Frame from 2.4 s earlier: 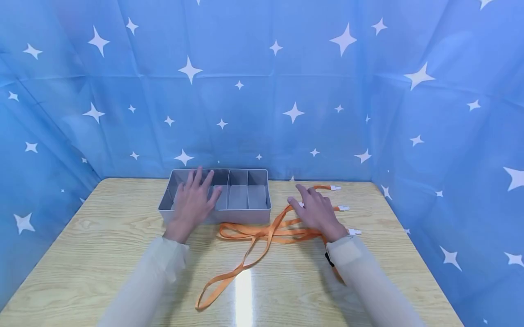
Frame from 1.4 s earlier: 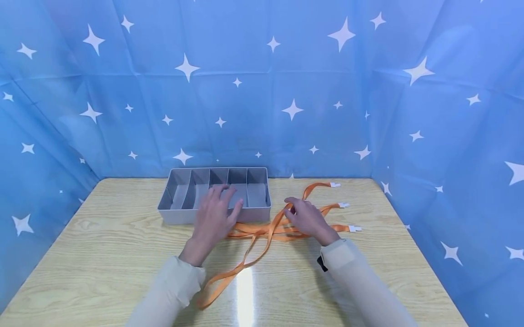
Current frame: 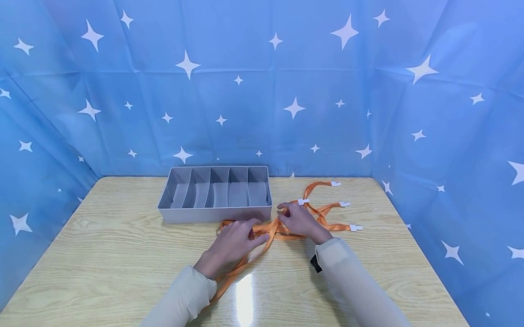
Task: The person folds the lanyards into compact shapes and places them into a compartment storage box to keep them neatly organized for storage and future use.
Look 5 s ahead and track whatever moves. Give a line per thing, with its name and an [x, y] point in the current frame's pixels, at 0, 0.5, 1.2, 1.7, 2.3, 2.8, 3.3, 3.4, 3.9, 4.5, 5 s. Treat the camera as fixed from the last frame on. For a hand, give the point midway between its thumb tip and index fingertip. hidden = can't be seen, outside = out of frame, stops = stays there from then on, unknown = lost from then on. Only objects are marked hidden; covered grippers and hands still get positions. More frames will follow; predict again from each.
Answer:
orange lanyard with white clip: [261, 253] [264, 249] [259, 240] [258, 235] [258, 219] [262, 212] [266, 201] [268, 200] [269, 199] [266, 206] [265, 211]
left hand: [271, 233] [270, 250] [259, 244] [259, 243] [269, 227] [269, 216] [273, 204] [274, 203] [278, 195] [282, 193] [283, 185]
right hand: [283, 212] [284, 218] [287, 221] [290, 223] [289, 206] [287, 207] [284, 209] [284, 209] [278, 218] [274, 222] [269, 220]

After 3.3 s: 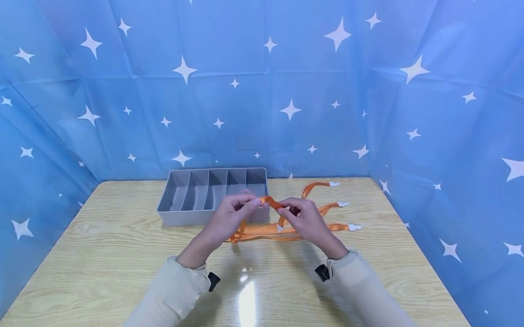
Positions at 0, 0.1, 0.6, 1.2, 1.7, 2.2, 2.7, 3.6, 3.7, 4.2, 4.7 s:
orange lanyard with white clip: [262, 201] [264, 200] [265, 199] [262, 206] [260, 210] [259, 212] [260, 212] [258, 214] stops
left hand: [270, 204] [271, 203] [274, 195] [278, 193] [279, 185] [280, 182] [280, 183] [272, 178] [273, 178] [274, 178] [278, 180]
right hand: [282, 209] [281, 209] [275, 218] [271, 222] [266, 220] [257, 226] [256, 224] [259, 223] [258, 224] [261, 226] [255, 226]

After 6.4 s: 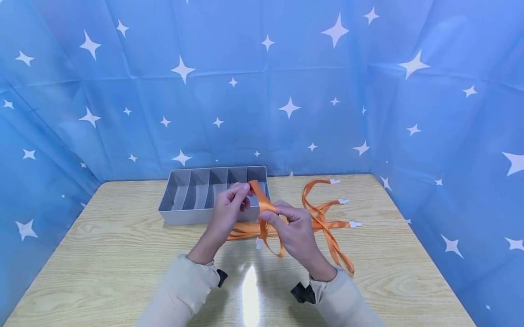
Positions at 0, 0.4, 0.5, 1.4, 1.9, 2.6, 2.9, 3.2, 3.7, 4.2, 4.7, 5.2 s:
orange lanyard with white clip: [264, 208] [271, 209] [272, 209] [281, 208] [284, 207] [284, 208] [284, 208] [285, 202] [285, 202] [281, 198] [279, 200] [276, 201]
left hand: [258, 192] [266, 199] [267, 199] [279, 213] [295, 231] [286, 227] [282, 224] [280, 222] [280, 223] [278, 220] [278, 217] [275, 217]
right hand: [267, 217] [275, 205] [276, 203] [285, 197] [287, 196] [295, 193] [298, 192] [302, 191] [305, 192] [302, 198] [291, 204] [283, 210]

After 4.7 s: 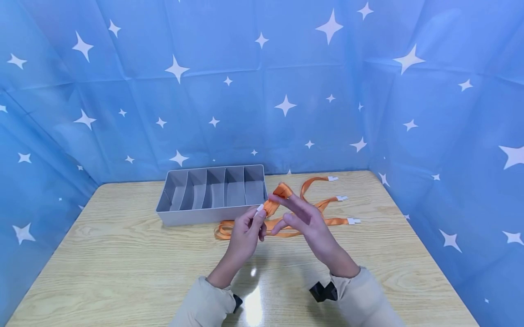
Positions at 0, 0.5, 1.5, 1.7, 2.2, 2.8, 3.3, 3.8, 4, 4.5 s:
orange lanyard with white clip: [275, 199] [272, 200] [267, 202] [267, 203] [265, 202] [264, 200] [263, 198] [262, 197] [259, 195] [254, 190]
left hand: [274, 215] [272, 215] [270, 209] [269, 208] [266, 208] [276, 207] [272, 205] [271, 204] [266, 199] [259, 192]
right hand: [287, 202] [279, 209] [268, 220] [268, 219] [268, 224] [268, 222] [270, 219] [277, 211] [280, 210] [279, 199]

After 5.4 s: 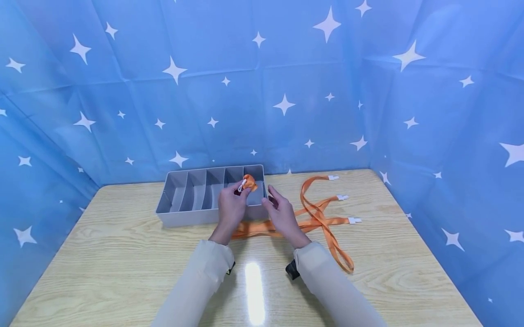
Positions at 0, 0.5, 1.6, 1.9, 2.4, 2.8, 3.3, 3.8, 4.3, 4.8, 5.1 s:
orange lanyard with white clip: [249, 183] [251, 187] [254, 195] stops
orange lanyard with white clip: [323, 220] [323, 220] [323, 220] [323, 220] [323, 220] [323, 220] [323, 220] [303, 193] [303, 198] [312, 218] [311, 218]
left hand: [255, 184] [257, 187] [263, 190] [263, 190] [265, 191] [269, 192] [291, 202] [304, 217] [313, 225] [319, 226] [319, 223]
right hand: [272, 191] [270, 193] [270, 193] [270, 193] [284, 192] [296, 190] [303, 192] [305, 199] [308, 205] [306, 202] [306, 196]

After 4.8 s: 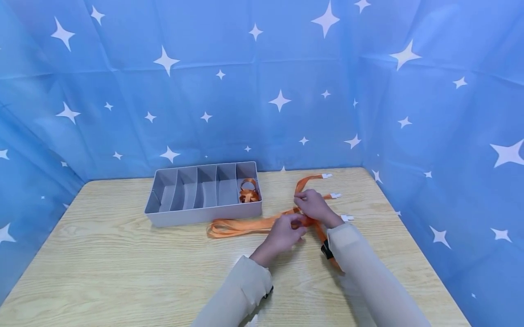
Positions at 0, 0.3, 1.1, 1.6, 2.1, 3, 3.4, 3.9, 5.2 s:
orange lanyard with white clip: [307, 216] [307, 217] [303, 213] [302, 213] [294, 213] [296, 209] [296, 200] [288, 194] [281, 185]
left hand: [313, 224] [313, 221] [314, 216] [312, 216] [304, 207] [306, 209] [301, 202] [299, 195] [290, 183]
right hand: [300, 200] [300, 194] [301, 187] [301, 187] [302, 188] [307, 188] [306, 189] [299, 190] [293, 199]

